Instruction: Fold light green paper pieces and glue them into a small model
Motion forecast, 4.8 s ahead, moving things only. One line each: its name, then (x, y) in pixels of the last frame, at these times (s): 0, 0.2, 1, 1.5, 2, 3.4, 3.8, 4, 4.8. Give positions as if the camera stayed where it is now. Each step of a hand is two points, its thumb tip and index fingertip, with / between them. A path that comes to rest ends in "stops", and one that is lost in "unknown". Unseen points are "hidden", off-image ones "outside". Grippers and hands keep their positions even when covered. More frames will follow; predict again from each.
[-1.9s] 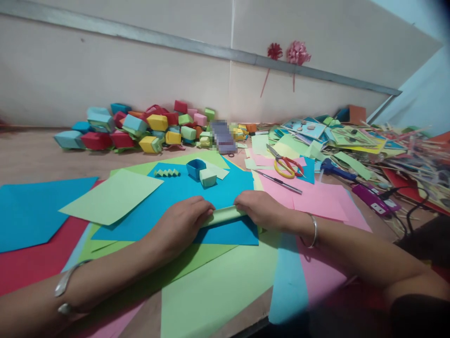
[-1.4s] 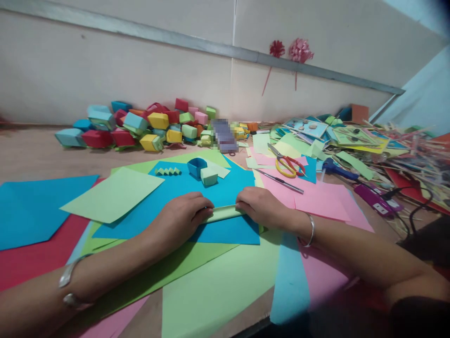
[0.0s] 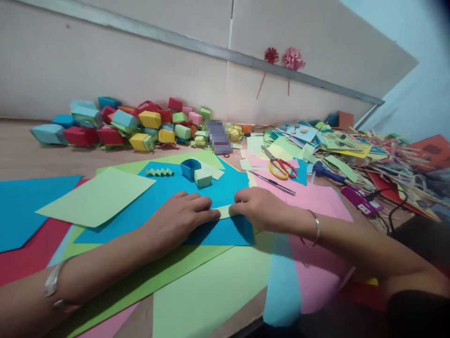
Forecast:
left hand: (209, 214)/(220, 217) (209, 219)/(222, 219) (203, 221)/(208, 206) (202, 216)/(199, 223) (207, 221)/(201, 228) (207, 214)/(195, 231) (207, 217)/(194, 231) stops
right hand: (240, 208)/(240, 213) (231, 212)/(232, 218) (233, 209)/(232, 209) (238, 201)/(240, 209) (234, 211)/(238, 216) stops

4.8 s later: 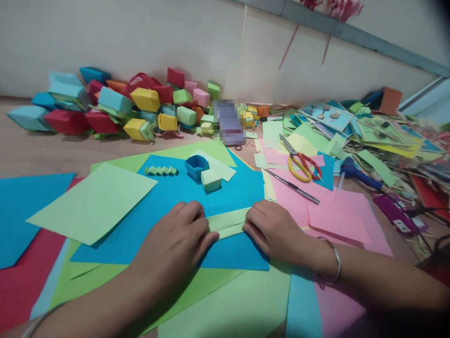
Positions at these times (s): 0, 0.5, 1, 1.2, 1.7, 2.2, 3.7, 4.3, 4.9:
light green folded paper strip: (226, 224) (225, 224) (224, 225) (223, 225) (226, 225) (225, 225) (224, 231) (219, 248) (225, 235)
left hand: (216, 231)/(204, 241) (216, 230)/(203, 242) (217, 232)/(198, 241) (218, 232)/(197, 244) (219, 234)/(199, 242) (220, 233)/(198, 241) (205, 221)/(210, 220) (226, 219)/(211, 234) (217, 245)/(203, 251)
right hand: (244, 224)/(250, 229) (243, 224)/(250, 228) (248, 222)/(252, 223) (249, 228)/(250, 233) (272, 246)/(271, 242) (249, 253)/(235, 238) (256, 226)/(253, 230) (239, 249)/(235, 250) (245, 231)/(248, 236)

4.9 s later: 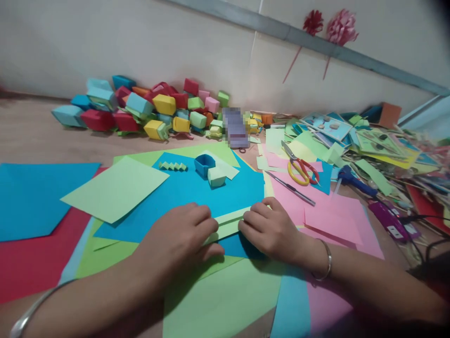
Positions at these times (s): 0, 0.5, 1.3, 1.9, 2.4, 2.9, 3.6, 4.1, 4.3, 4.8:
light green folded paper strip: (226, 225) (228, 221) (225, 221) (219, 223) (226, 220) (227, 219) (224, 223) (225, 217) (220, 216) (231, 208)
left hand: (218, 233)/(206, 238) (205, 225)/(203, 236) (210, 228)/(216, 233) (160, 275)/(174, 276) (188, 250)/(204, 241) (196, 229)/(206, 232) (205, 220)/(202, 225) (211, 221)/(214, 221) (209, 215)/(213, 215) (208, 210)/(219, 206)
right hand: (244, 222)/(247, 228) (245, 218)/(250, 224) (239, 229)/(243, 235) (257, 235)/(262, 250) (249, 223)/(255, 235) (246, 217)/(249, 225) (244, 218)/(247, 218) (234, 213)/(237, 216) (224, 212)/(232, 219) (251, 200)/(252, 208)

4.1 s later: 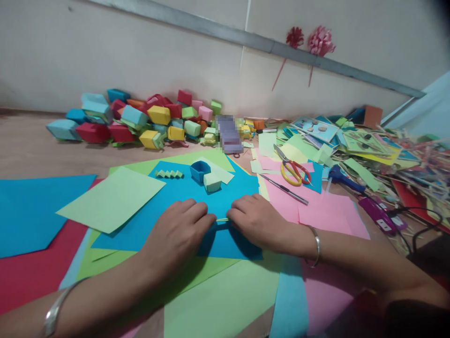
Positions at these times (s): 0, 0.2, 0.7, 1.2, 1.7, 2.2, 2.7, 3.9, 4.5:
light green folded paper strip: (221, 221) (217, 220) (226, 212) (230, 194) (215, 214) (225, 244) (223, 217) (214, 195) (209, 185)
slim metal craft knife: (286, 192) (286, 192) (286, 192) (286, 192) (286, 192) (286, 192) (286, 192) (263, 181) (264, 171)
left hand: (207, 225)/(211, 226) (206, 220)/(209, 220) (204, 215)/(215, 210) (204, 198)/(202, 198) (225, 211)/(215, 225) (231, 229)/(218, 243) (226, 218)/(227, 212) (209, 202)/(209, 198) (203, 198)/(206, 197)
right hand: (230, 216)/(234, 220) (220, 216)/(228, 222) (246, 203)/(247, 210) (250, 198)/(259, 198) (225, 242)/(241, 253) (236, 245)/(229, 246) (240, 218)/(239, 223) (256, 186)/(255, 183) (274, 177)/(266, 177)

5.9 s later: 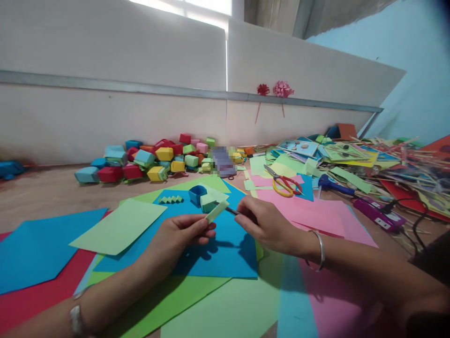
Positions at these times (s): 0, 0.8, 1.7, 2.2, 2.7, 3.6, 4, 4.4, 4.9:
light green folded paper strip: (214, 212) (210, 207) (226, 228) (224, 222) (221, 215) (211, 217) (209, 214) (216, 222) (216, 225)
slim metal craft knife: (240, 216) (251, 206) (252, 211) hidden hidden hidden (259, 188) (228, 228) (228, 228)
left hand: (212, 220)/(213, 220) (213, 217)/(208, 216) (221, 238)/(218, 239) (213, 227)/(215, 230) (209, 223)/(213, 226) (212, 223)/(212, 227) (211, 221)/(213, 219) (215, 228)/(219, 232) (219, 229)/(220, 236)
right hand: (239, 215)/(242, 218) (242, 218)/(242, 215) (237, 215)/(240, 223) (258, 194)/(252, 185) unknown

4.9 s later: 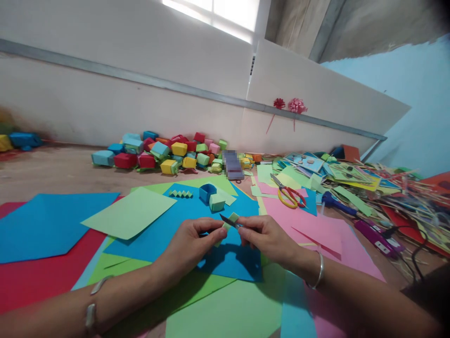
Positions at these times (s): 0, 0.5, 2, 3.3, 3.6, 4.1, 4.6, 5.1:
light green folded paper strip: (228, 224) (226, 232) (224, 226) (230, 231) (230, 230) (231, 238) (236, 241) (235, 227)
slim metal craft knife: (240, 229) (246, 230) (239, 223) (242, 231) (265, 233) (248, 235) (251, 233) hidden
left hand: (233, 229)/(230, 236) (235, 230)/(233, 237) (237, 233)/(232, 228) (235, 239)/(235, 232) (233, 233)/(236, 230) (240, 243)/(235, 248) (243, 242)/(241, 238) (231, 232)/(228, 217)
right hand: (237, 231)/(236, 242) (239, 226)/(226, 222) (235, 232)/(232, 223) (234, 232)/(226, 229) (235, 233)/(230, 230) (233, 232)/(230, 236) (241, 228)/(242, 238) (250, 225)/(238, 209)

